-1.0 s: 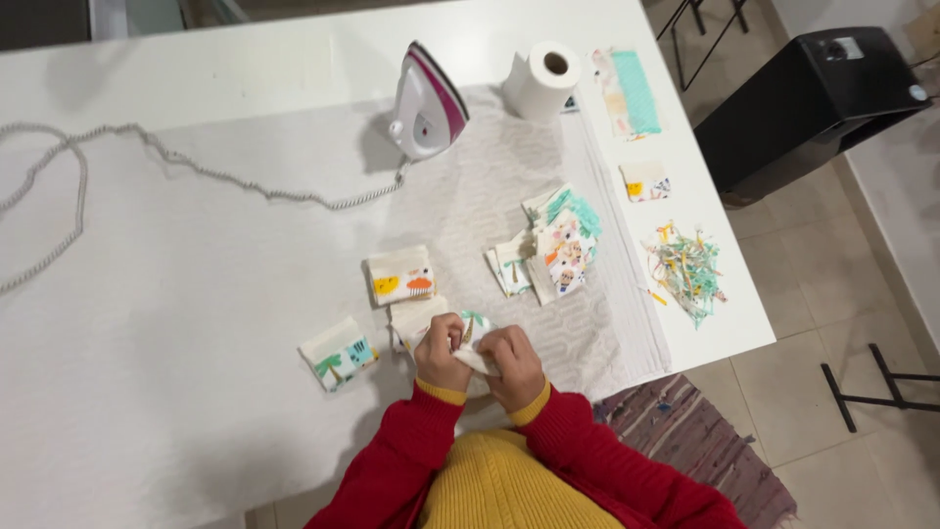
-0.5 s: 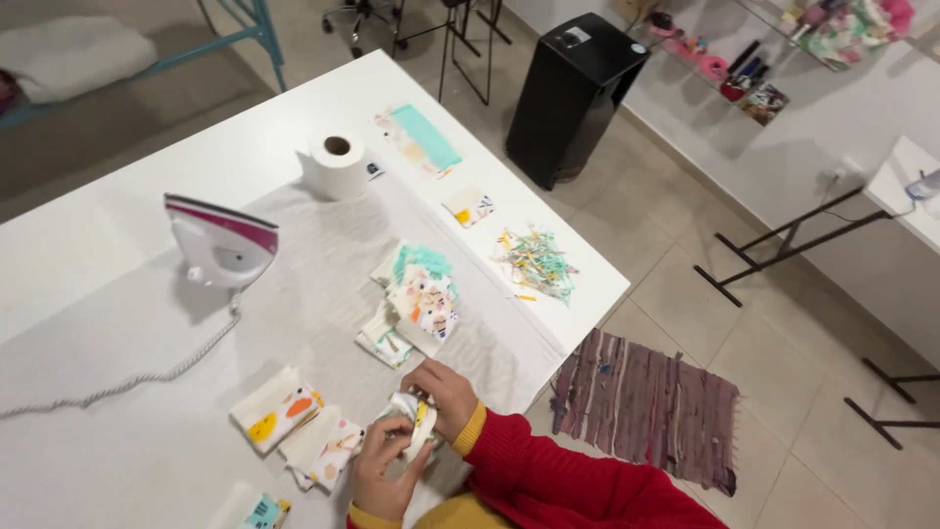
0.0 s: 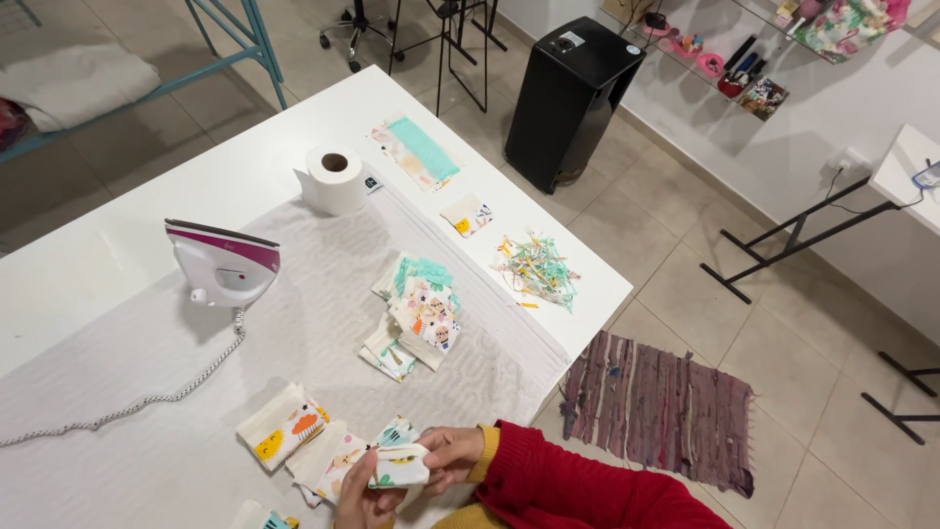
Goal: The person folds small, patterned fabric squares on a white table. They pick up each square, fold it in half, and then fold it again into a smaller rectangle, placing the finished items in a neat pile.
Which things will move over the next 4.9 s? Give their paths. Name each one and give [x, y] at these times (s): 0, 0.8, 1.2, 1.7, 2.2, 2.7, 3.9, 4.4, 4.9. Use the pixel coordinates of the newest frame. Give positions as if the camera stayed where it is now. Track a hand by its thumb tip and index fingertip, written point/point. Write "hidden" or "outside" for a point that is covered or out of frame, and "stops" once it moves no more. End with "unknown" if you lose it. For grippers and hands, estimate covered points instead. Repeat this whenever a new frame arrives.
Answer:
white fabric pouch with yellow animal and green leaf print: [398, 466] [414, 466] [416, 470] [429, 470] [421, 482] [452, 474] [430, 489] [406, 493] [389, 446]
left hand: [368, 455]/[395, 451] [387, 463]/[413, 446] [382, 454]/[409, 448] [404, 471]/[408, 452] [382, 482]/[390, 467] [416, 487]/[441, 479] [417, 517]/[434, 478] [384, 490]/[409, 462] [405, 467]/[366, 423]
right hand: [427, 458]/[409, 471] [420, 424]/[407, 447] [418, 434]/[407, 459] [437, 440]/[431, 473] [446, 468]/[429, 480] [441, 436]/[425, 446] [413, 440]/[399, 456] [422, 447]/[396, 477] [414, 421]/[394, 423]

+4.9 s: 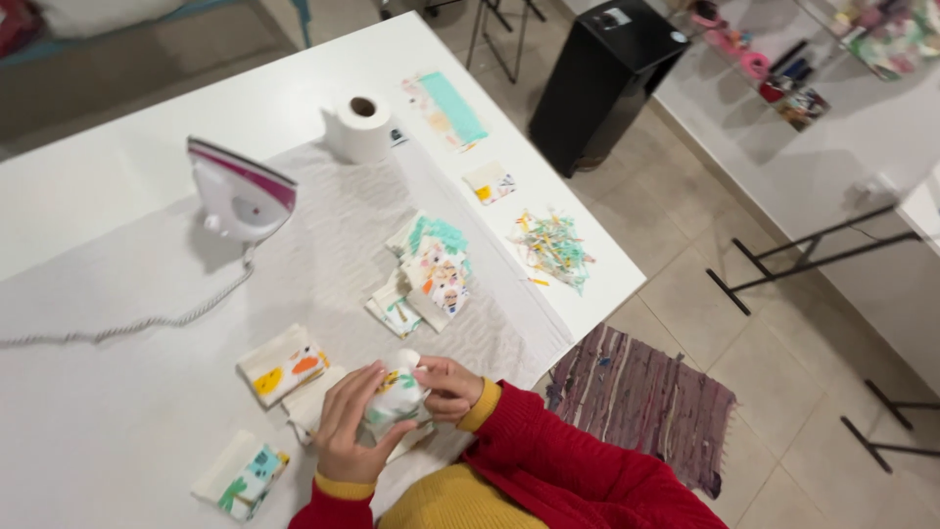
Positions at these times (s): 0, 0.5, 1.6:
left hand: [410, 415]/[377, 368] [378, 389]/[375, 380] [381, 389]/[377, 388]
right hand: [420, 375]/[400, 373] [424, 378]/[421, 373] [402, 391]/[392, 360]

